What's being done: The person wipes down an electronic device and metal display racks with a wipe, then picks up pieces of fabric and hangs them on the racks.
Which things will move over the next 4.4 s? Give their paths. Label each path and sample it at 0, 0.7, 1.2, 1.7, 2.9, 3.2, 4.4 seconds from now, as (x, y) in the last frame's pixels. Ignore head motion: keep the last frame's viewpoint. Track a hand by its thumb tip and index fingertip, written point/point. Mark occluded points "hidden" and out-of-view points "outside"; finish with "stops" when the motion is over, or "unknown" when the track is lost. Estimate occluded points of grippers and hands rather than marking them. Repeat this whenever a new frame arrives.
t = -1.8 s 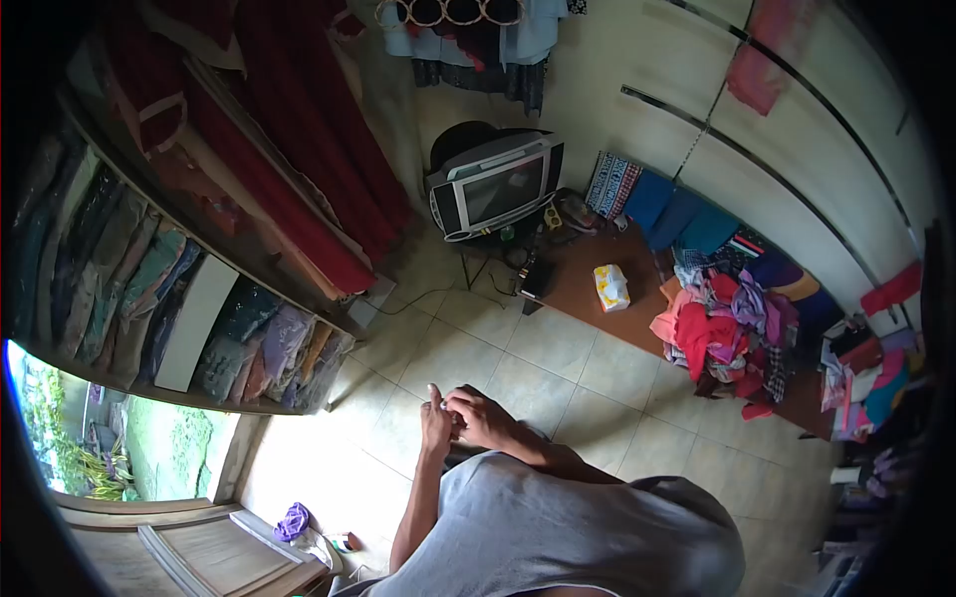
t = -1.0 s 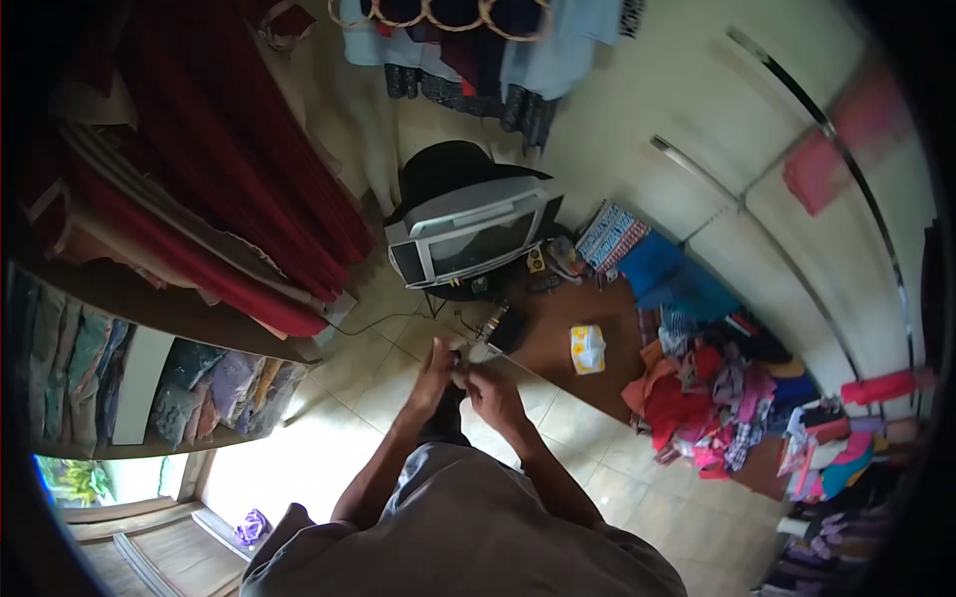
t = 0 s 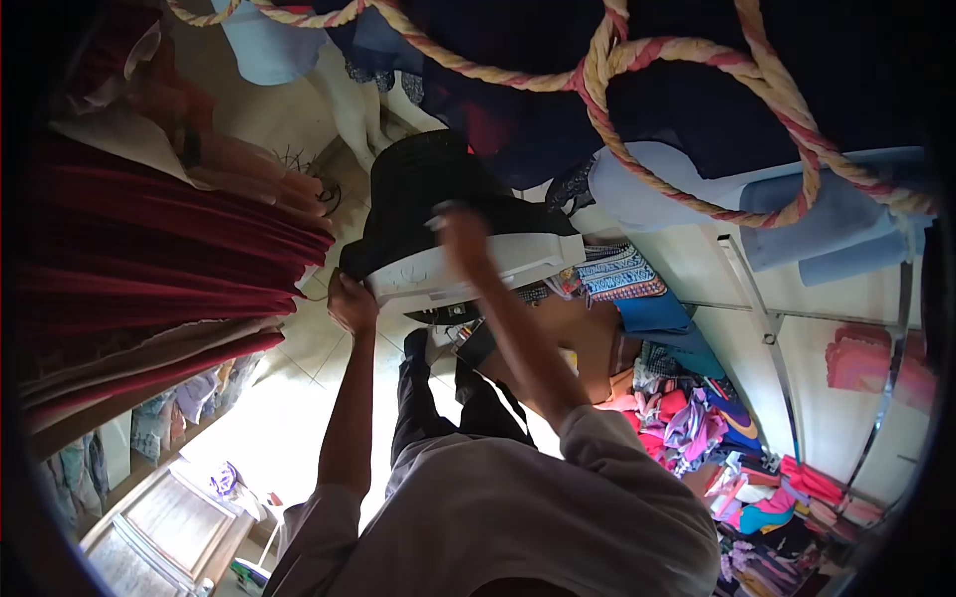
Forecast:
white wet wipe: (439, 219) (501, 205) (539, 197) (566, 231) (359, 312) (494, 295) (382, 325)
left hand: (344, 274)/(339, 266) (340, 270)/(334, 266) (333, 265)/(328, 259) (339, 268)/(336, 265) (329, 362)/(342, 349) (406, 469)/(414, 469) (385, 331)/(379, 318)
right hand: (443, 226)/(440, 227) (333, 234)/(340, 237) (539, 195)/(537, 193) (564, 246)/(558, 243) (377, 313)/(365, 312) (513, 296)/(495, 289) (497, 370)/(495, 356)

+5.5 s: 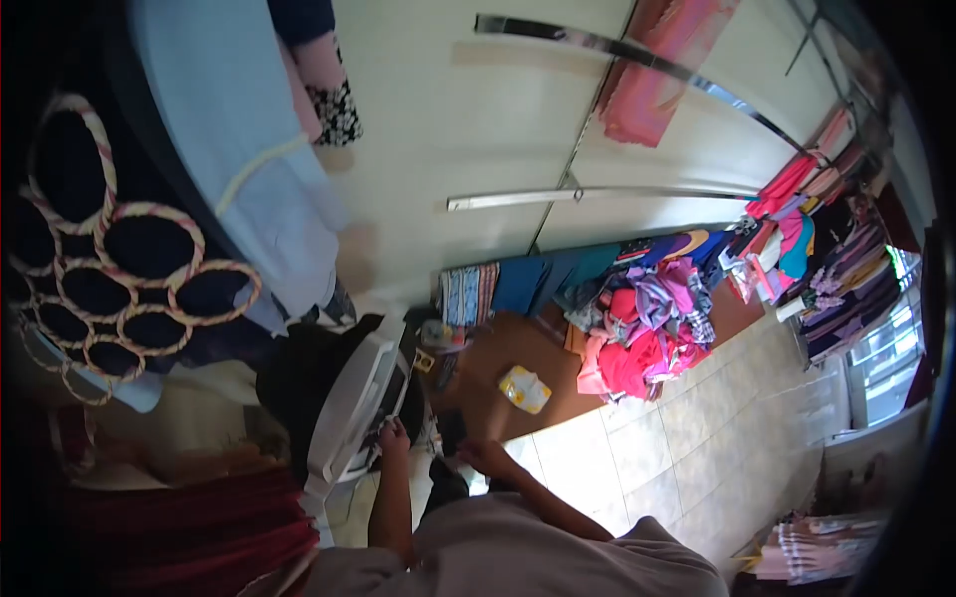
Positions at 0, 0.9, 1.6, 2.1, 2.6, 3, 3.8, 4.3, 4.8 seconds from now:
white wet wipe: (388, 424) hidden hidden (672, 66) (725, 99) (654, 60) (671, 56) (716, 89) (734, 99)
left hand: (382, 419)/(386, 415) (484, 161)/(464, 147) (530, 10)/(512, 31) (596, 32)/(579, 41) (632, 39)/(622, 48) stops
right hand: (458, 456)/(458, 445) (578, 82)/(587, 62) (588, 48)/(584, 39) (679, 68)/(677, 62) (730, 103)/(731, 99) (668, 58)/(665, 55) (678, 54)/(675, 66) (707, 94)/(717, 88) (755, 100)/(749, 111)

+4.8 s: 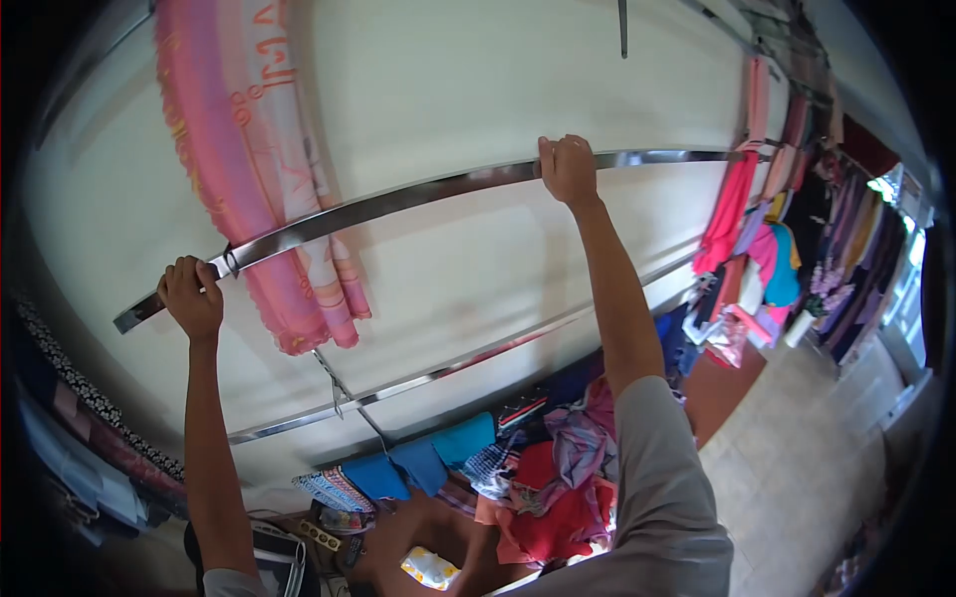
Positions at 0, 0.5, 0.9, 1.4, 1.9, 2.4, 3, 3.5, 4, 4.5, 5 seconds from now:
white wet wipe: (477, 175) (532, 166) (590, 159) (629, 153) hidden hidden (648, 157) (651, 149) (689, 141) (681, 146) (708, 156)
left hand: (199, 261)/(202, 269) (435, 193)/(422, 180) (508, 155)/(488, 178) (511, 152)/(489, 179) (511, 155)/(487, 179) (512, 158)/(489, 176) (595, 147)/(580, 165) (595, 146)/(582, 159) stops
right hand: (539, 141)/(549, 165) (528, 163)/(530, 151) (596, 158)/(595, 143) (629, 153)/(631, 141) (523, 154)/(551, 176) (592, 140)/(603, 160) (604, 138)/(607, 152) (654, 143)/(654, 158) (701, 133)/(696, 135) (681, 155)/(688, 156) (711, 154)/(715, 154)

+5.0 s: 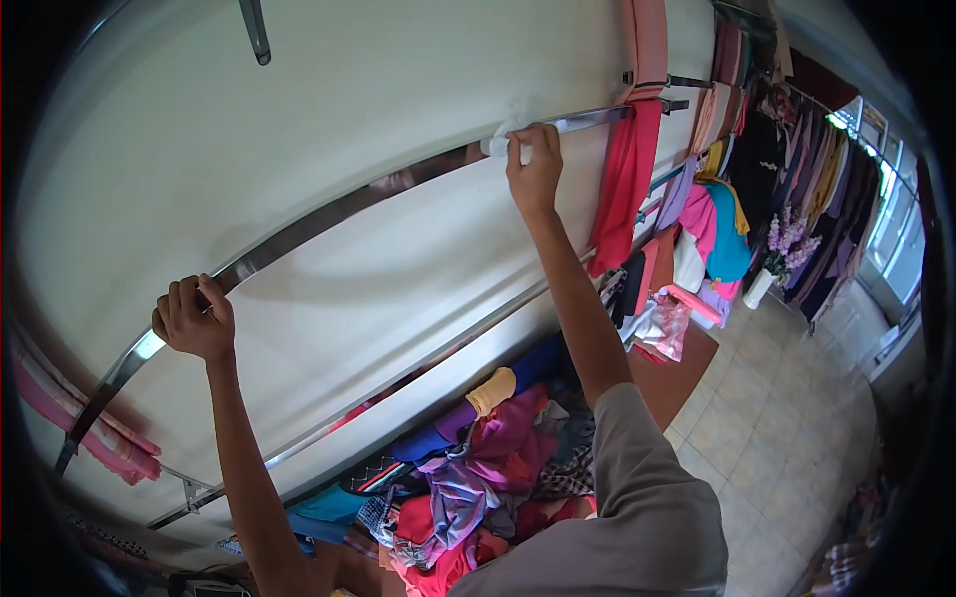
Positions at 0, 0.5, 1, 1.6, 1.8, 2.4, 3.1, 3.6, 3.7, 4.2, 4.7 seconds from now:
white wet wipe: (505, 142) (552, 128) (430, 177) (490, 129) (523, 121) (386, 176) (380, 204) (263, 429) (261, 468) (209, 557) (153, 526)
left hand: (196, 272)/(198, 284) (198, 269)/(199, 282) (197, 271)/(200, 286) (200, 274)/(202, 288) (198, 273)/(201, 288) (198, 276)/(199, 289) (201, 277)/(198, 293) (267, 452)/(247, 430) (265, 487)/(255, 470) (214, 562)/(212, 559) (159, 529)/(155, 529)
right hand: (513, 136)/(520, 133) (559, 124)/(565, 124) (447, 186)/(448, 180) (507, 130)/(508, 128) (535, 124)/(537, 123) (409, 164)/(406, 162) (392, 222)/(391, 206) (272, 417)/(268, 413) (265, 460)/(265, 458) (257, 530)/(237, 510) (281, 464)/(272, 439)

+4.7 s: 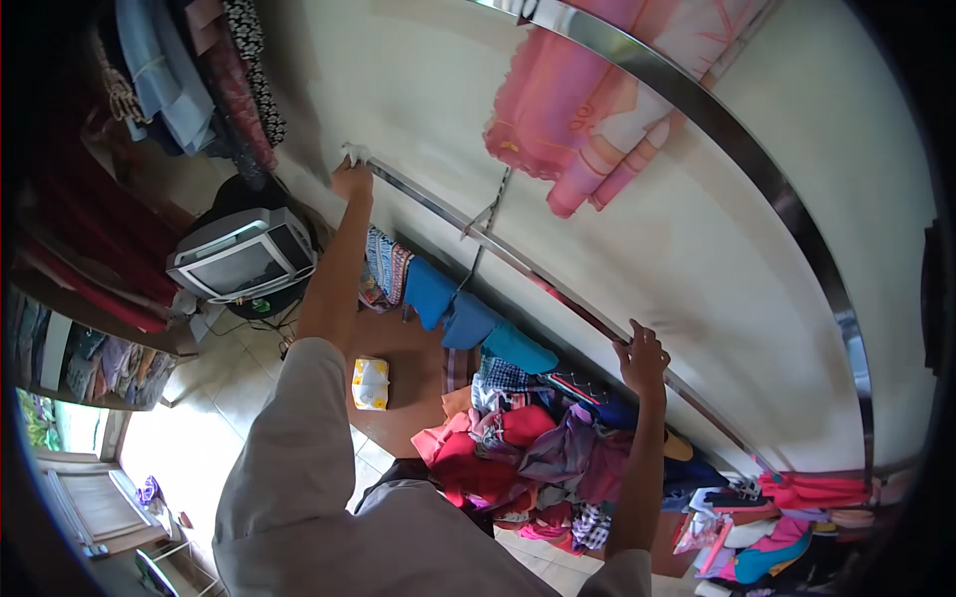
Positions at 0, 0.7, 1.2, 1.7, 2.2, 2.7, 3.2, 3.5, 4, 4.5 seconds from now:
white wet wipe: (354, 154) (490, 238) (562, 285) (547, 281) hidden hidden hidden hidden hidden hidden
left hand: (358, 165)/(349, 156) (472, 250)/(491, 229) (539, 309)/(554, 289) (533, 278)/(543, 274) (629, 347)/(626, 343) (710, 422)/(712, 413) (741, 447)/(743, 445) (739, 463)/(738, 443) (610, 355)/(601, 325) (491, 363)/(484, 367)
right hand: (614, 346)/(632, 322) (614, 345)/(630, 330) (615, 344)/(630, 336) (616, 344)/(631, 342) (620, 408)/(657, 392) (552, 583)/(561, 592) (556, 566)/(566, 568) (544, 581)/(549, 585) (528, 554)/(531, 556) (516, 518)/(529, 509)

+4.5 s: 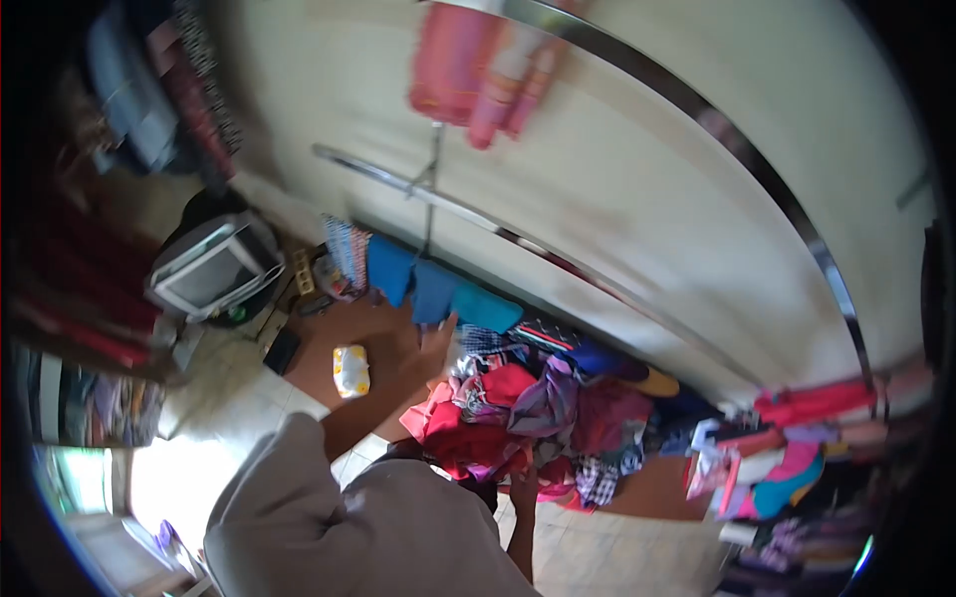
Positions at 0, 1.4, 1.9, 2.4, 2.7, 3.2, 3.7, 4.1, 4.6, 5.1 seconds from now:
left hand: (451, 310)/(447, 318) outside outside outside outside unknown
right hand: (510, 470)/(522, 459) outside outside outside outside unknown

